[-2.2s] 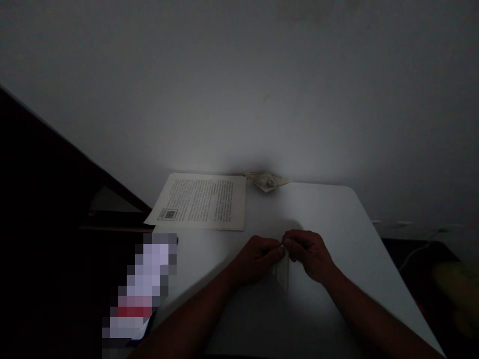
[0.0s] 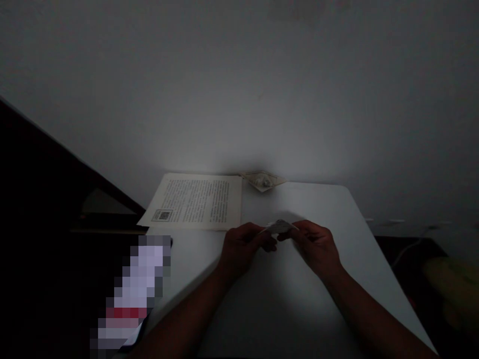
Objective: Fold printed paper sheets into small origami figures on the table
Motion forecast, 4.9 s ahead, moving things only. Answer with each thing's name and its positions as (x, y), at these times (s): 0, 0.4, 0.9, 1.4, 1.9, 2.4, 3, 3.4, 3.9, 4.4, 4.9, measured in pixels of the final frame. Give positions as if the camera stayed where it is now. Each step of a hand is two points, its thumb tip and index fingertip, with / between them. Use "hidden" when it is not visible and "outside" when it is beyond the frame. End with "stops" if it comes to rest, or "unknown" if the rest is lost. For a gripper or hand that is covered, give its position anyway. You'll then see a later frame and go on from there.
printed paper origami boat: (278, 227) (279, 225) (281, 220) (281, 228) (275, 257) (274, 261) (271, 265) (272, 261) (283, 246) (291, 235) (300, 232)
left hand: (270, 230)/(271, 238) (269, 228)/(266, 231) (267, 226)/(262, 235) (274, 236)/(266, 242) (276, 240)/(273, 242) (277, 244)/(272, 248) (276, 242)/(270, 247) (269, 234)/(265, 239) (262, 228)/(260, 231) (264, 229)/(261, 232) (276, 247)/(276, 246)
right hand: (290, 230)/(287, 228) (290, 229)/(286, 229) (291, 228)/(288, 224) (293, 224)/(290, 224) (277, 241)/(281, 247) (276, 246)/(277, 243) (283, 247)/(287, 247) (289, 241)/(295, 242) (304, 230)/(307, 231) (321, 218)/(323, 220) (327, 208)/(326, 210)

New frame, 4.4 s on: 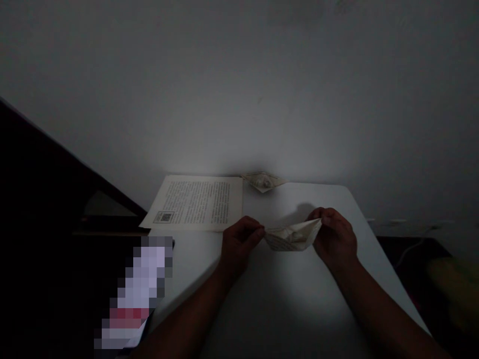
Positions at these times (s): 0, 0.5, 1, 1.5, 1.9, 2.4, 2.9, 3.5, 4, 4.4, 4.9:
printed paper origami boat: (293, 237) (302, 234) (308, 244) (291, 253) (292, 251) (275, 233) (275, 235) (271, 227) (278, 226) (276, 232) (276, 234)
left hand: (266, 232)/(262, 234) (277, 249)/(278, 248) (296, 289)/(296, 283) (302, 267)/(289, 247) (292, 257)/(289, 251) (276, 235)/(275, 228) (276, 238)/(274, 230) (275, 235)/(273, 228) (262, 231)/(241, 200) (268, 237)/(271, 232) (272, 237)/(275, 238)
right hand: (322, 220)/(324, 222) (328, 210)/(327, 212) (320, 209)/(318, 214) (298, 216)/(300, 220) (300, 217)/(298, 217) (281, 235)/(281, 239) (281, 234)/(280, 242) (281, 238)/(282, 238) (290, 234)/(287, 231) (285, 240)/(281, 235) (285, 241)/(283, 234)

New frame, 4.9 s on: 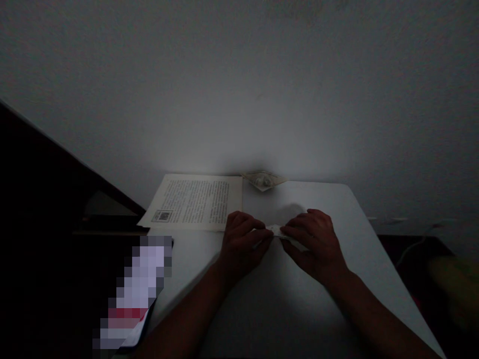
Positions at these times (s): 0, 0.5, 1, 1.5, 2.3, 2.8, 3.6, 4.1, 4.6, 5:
printed paper origami boat: (275, 231) (275, 236) (277, 241) (277, 239) (279, 240) (279, 244) (277, 244) (278, 246) (279, 242) (285, 239)
left hand: (272, 234)/(274, 236) (275, 243)/(275, 243) (276, 246)/(275, 245) (273, 241)/(270, 242) (270, 243)/(268, 243) (266, 235)/(263, 240) (271, 239)/(267, 241) (273, 243)/(271, 238) (277, 249)/(277, 235) (280, 254)/(278, 234)
right hand: (284, 239)/(282, 231) (282, 245)/(279, 243) (283, 246)/(280, 245) (288, 243)/(286, 242) (293, 241)/(290, 239) (286, 234)/(284, 233) (280, 236)/(279, 238) (279, 238)/(281, 241) (279, 243)/(281, 241) (282, 242)/(286, 231)

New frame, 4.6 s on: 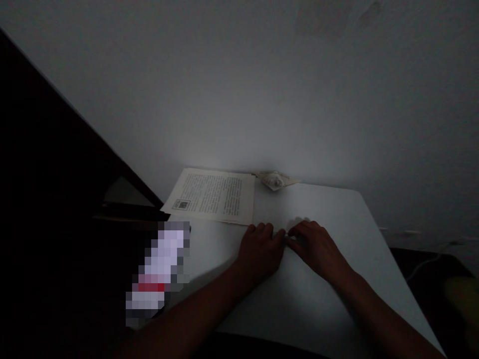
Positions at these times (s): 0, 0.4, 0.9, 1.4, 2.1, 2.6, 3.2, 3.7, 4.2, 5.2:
printed paper origami boat: (287, 238) (293, 236) (295, 240) (298, 241) (291, 239) (279, 240) (272, 240) (265, 238) (267, 237) (271, 228)
left hand: (285, 245)/(285, 232) (287, 250)/(286, 231) (285, 251)/(293, 234) (285, 251)/(293, 235) (284, 250)/(292, 234) (275, 262)/(282, 242) (267, 272)/(267, 249) (252, 271)/(255, 250) (253, 271)/(254, 248) (261, 194)/(258, 183)
right hand: (286, 239)/(288, 238) (290, 239)/(294, 229) (297, 229)/(301, 232) (308, 241)/(316, 243) (293, 234)/(294, 239) (283, 239)/(290, 241) (269, 228)/(287, 235) (268, 229)/(286, 232) (258, 238)/(284, 230) (278, 238)/(281, 228)

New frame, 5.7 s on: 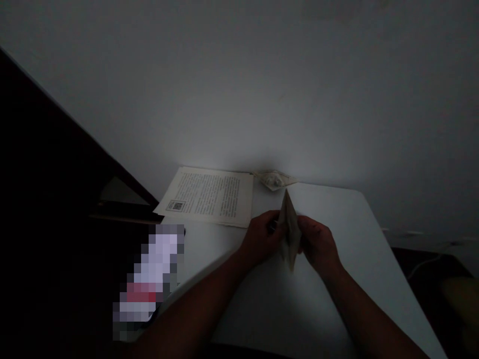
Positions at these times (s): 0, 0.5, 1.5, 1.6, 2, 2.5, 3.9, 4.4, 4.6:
printed paper origami boat: (290, 230) (285, 228) (291, 233) (287, 229) (288, 230) (284, 227) (289, 217) (305, 208) (306, 204)
left hand: (287, 226)/(288, 217) (282, 225)/(283, 214) (280, 218)/(285, 201) (275, 213)/(279, 199) (276, 214)/(280, 201) (271, 212)/(278, 201) (283, 223)/(278, 205) (281, 221)/(279, 207) (281, 220)/(281, 209)
right hand: (296, 222)/(285, 222) (287, 225)/(286, 231) (284, 228)/(283, 229) (289, 226)/(292, 220) (291, 230)/(288, 222) (287, 233)/(282, 223) (294, 224)/(295, 239) (313, 210)/(308, 227) (313, 210)/(309, 221)

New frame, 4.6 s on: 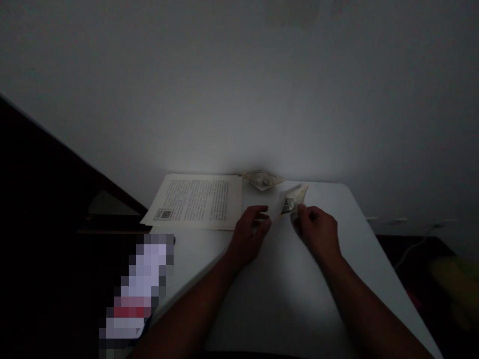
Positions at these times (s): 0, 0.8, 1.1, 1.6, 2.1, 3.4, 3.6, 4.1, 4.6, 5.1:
printed paper origami boat: (293, 202) (298, 195) (298, 192) (297, 188) (297, 188) (297, 188) (297, 187) (292, 183) stops
printed sheet with QR code: (195, 200) (195, 200) (195, 200) (195, 200) (195, 200) (195, 200) (195, 200) (194, 201) (197, 202) (264, 213)
left hand: (269, 221)/(269, 210) (269, 223)/(273, 222) (270, 223)/(274, 225) (272, 224)/(274, 225) (269, 227)/(269, 224) (233, 213)/(233, 216) (233, 212)/(233, 216) (227, 202)/(227, 207) (224, 197)/(220, 208) (287, 253)/(278, 257)
right hand: (301, 207)/(298, 218) (302, 203)/(302, 199) (301, 206)/(303, 195) (290, 209)/(296, 194) (288, 211)/(290, 199) (297, 209)/(298, 198) (296, 209)/(300, 195) (296, 209)/(297, 196) (290, 214)/(286, 209) (288, 221)/(268, 225)

